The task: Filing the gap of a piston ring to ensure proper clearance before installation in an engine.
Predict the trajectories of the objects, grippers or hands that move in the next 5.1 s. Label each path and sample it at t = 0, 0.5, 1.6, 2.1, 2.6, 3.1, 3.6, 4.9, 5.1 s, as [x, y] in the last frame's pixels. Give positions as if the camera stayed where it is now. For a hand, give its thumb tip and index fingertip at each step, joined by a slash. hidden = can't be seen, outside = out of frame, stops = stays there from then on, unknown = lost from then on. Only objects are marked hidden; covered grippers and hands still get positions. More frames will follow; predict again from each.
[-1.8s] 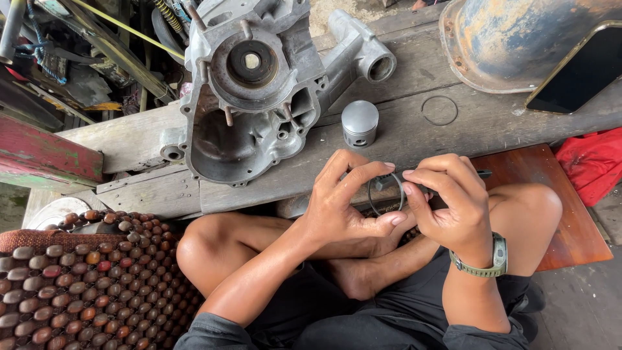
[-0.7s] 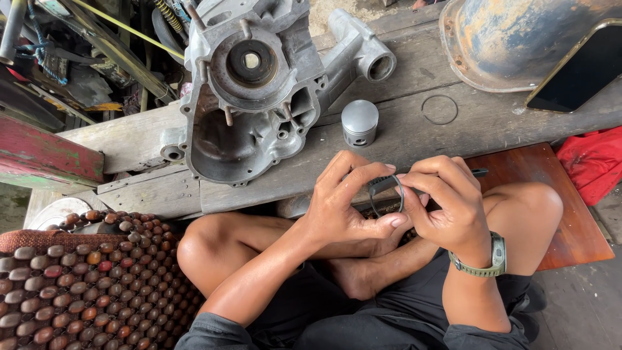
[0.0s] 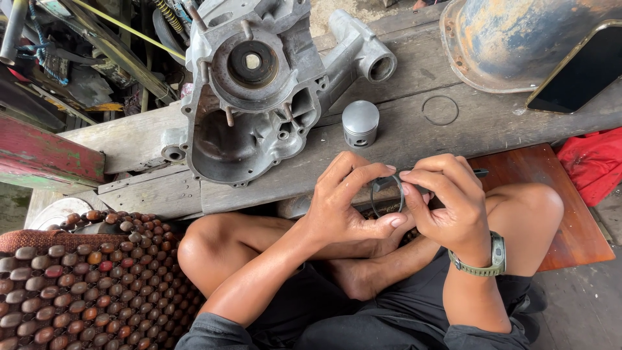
left hand: [407, 216]/[393, 168] [404, 217]/[391, 167] [400, 217]/[389, 167] [398, 211]/[389, 166] [393, 210]/[387, 166] [391, 212]/[388, 169] [390, 209]/[385, 166] [397, 212]/[390, 166] [396, 212]/[389, 164]

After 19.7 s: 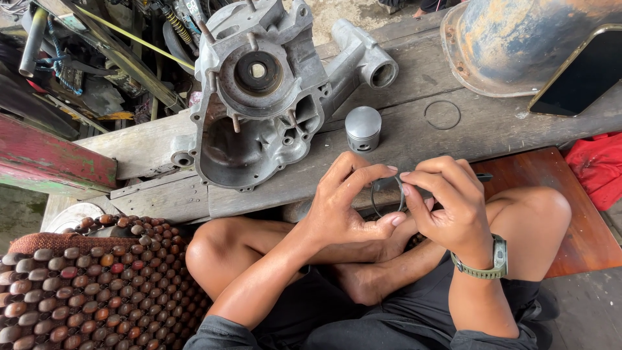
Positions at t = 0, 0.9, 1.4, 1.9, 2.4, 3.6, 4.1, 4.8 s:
small dark-handled file: [484, 177] [471, 179] [472, 180] [474, 181] [479, 181] [479, 181] [485, 182] [473, 184]
right hand: [404, 180]/[400, 180] [397, 194]/[394, 194] [398, 192]/[394, 194] [399, 192]/[395, 192] [401, 188]/[397, 189] [402, 188]/[396, 188] [406, 181]/[401, 181] [399, 194]/[393, 195]

